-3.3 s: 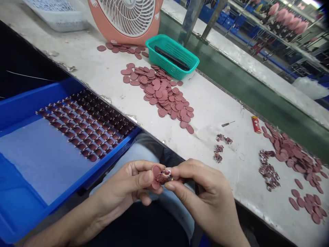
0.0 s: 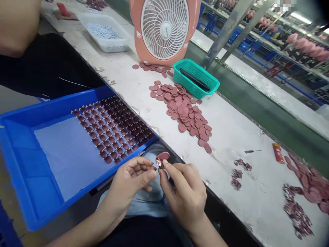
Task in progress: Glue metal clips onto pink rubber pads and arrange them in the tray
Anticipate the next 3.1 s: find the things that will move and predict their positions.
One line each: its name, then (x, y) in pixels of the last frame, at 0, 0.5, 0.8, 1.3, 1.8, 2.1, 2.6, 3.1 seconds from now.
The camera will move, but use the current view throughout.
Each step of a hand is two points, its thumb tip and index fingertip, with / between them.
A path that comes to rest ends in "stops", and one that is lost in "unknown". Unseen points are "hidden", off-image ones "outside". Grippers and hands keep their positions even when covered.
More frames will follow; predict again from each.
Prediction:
pink oval rubber pad: (163, 156) (93, 147) (100, 162) (104, 163) (113, 160) stops
shiny metal clip: (159, 163) (104, 152) (103, 161) (108, 165) (113, 164) stops
translucent glue bottle: (224, 156) (224, 156) (224, 156) (224, 156) (224, 156) (224, 156) (223, 173) (193, 180)
pink oval rubber pad: hidden hidden hidden hidden hidden (184, 125) (185, 160) (177, 181)
left hand: (160, 169)/(151, 166) (116, 153)/(110, 154) (103, 165)/(104, 165) (107, 166)/(109, 166) (109, 159)/(108, 160) (178, 144)/(181, 129) (173, 158)/(186, 161) (181, 192)/(182, 172)
right hand: (166, 170)/(162, 163) (142, 175)/(136, 167) (155, 177)/(151, 172) (161, 177)/(157, 172) (201, 172)/(203, 169) (219, 155)/(235, 153) (213, 167)/(211, 164) (182, 176)/(184, 167)

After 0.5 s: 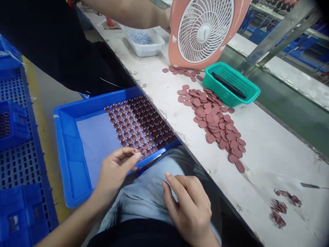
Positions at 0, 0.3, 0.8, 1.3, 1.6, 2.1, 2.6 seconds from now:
pink oval rubber pad: (138, 152) (128, 159) (129, 160) (139, 159) stops
shiny metal clip: (140, 155) (129, 158) (131, 161) (138, 163) stops
translucent glue bottle: (270, 184) (270, 184) (270, 184) (270, 184) (270, 184) (267, 202) (227, 202)
pink oval rubber pad: hidden hidden hidden hidden (216, 136) (215, 175) (217, 204)
left hand: (144, 154)/(137, 153) (127, 160)/(127, 160) (129, 161)/(129, 161) (132, 156)/(130, 157) (207, 156)/(212, 140) (199, 169)/(216, 176) (219, 218)/(218, 192)
right hand: (169, 182)/(165, 174) (179, 186)/(176, 180) (184, 187)/(181, 181) (234, 193)/(239, 191) (258, 177)/(279, 178) (253, 192)/(247, 186) (216, 196)/(214, 183)

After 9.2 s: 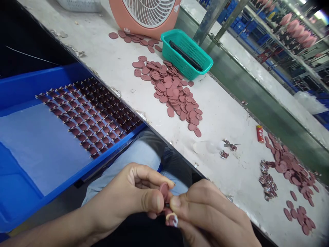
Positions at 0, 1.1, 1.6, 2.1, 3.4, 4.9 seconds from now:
pink oval rubber pad: (164, 194) (166, 181) (166, 184) hidden (154, 161) (25, 109)
shiny metal clip: (171, 219) (177, 192) (175, 198) (177, 189) (158, 165) (27, 105)
left hand: (169, 201)/(172, 193) (183, 175)/(175, 185) (180, 181)/(174, 186) unknown
right hand: (168, 212)/(167, 208) (187, 200)/(181, 194) (186, 211)/(180, 201) (190, 209)/(183, 196) (161, 171)/(155, 167) unknown

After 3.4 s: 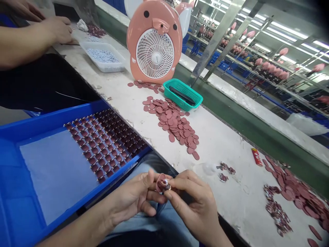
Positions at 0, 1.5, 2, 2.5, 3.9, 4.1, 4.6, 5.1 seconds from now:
translucent glue bottle: (203, 169) (203, 169) (203, 169) (203, 169) (215, 208) (215, 219) (205, 211) (206, 215)
pink oval rubber pad: (160, 183) (55, 135) (56, 131) (62, 131) stops
shiny metal clip: (164, 185) (58, 132) (56, 128) (60, 128) stops
pink oval rubber pad: hidden hidden hidden hidden (154, 175) (158, 180) stops
left hand: (158, 172)/(167, 180) (59, 130)/(53, 128) (57, 122)/(53, 122) (146, 123)/(148, 111) (151, 172)/(156, 166) (156, 178)/(161, 170) (159, 180)/(162, 172) (158, 181)/(161, 173)

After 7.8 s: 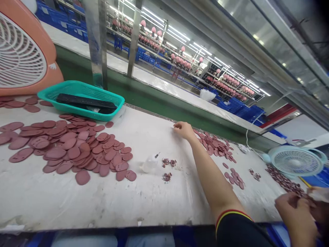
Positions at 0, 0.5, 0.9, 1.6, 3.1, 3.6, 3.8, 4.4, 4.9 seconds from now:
shiny metal clip: (174, 126) (167, 175) (167, 199) outside hidden hidden hidden hidden hidden
right hand: (173, 127)/(175, 125) (165, 175)/(169, 177) (162, 200)/(160, 198) outside unknown

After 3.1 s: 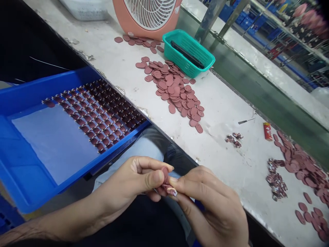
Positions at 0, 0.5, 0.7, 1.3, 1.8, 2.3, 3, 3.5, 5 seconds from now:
pink oval rubber pad: (164, 178) (160, 177) (162, 177) (163, 175) (162, 174) (161, 174) (159, 176) (158, 172) (153, 172)
shiny metal clip: (171, 191) (171, 183) (173, 183) (172, 177) (169, 175) (168, 176) (165, 187) (164, 190) (158, 177)
left hand: (173, 174)/(171, 181) (164, 164)/(169, 173) (166, 167)/(167, 180) (169, 164)/(174, 176) (167, 163)/(171, 175) (166, 164)/(169, 174) (166, 173)/(169, 177) (163, 174)/(167, 170) (157, 164)/(163, 175)
right hand: (172, 191)/(162, 184) (172, 190)/(167, 182) (174, 188)/(167, 180) (175, 181)/(169, 175) (174, 180)/(166, 174) (172, 181)/(164, 173) (169, 188)/(159, 179) (171, 190)/(157, 179) (160, 185)/(157, 169)

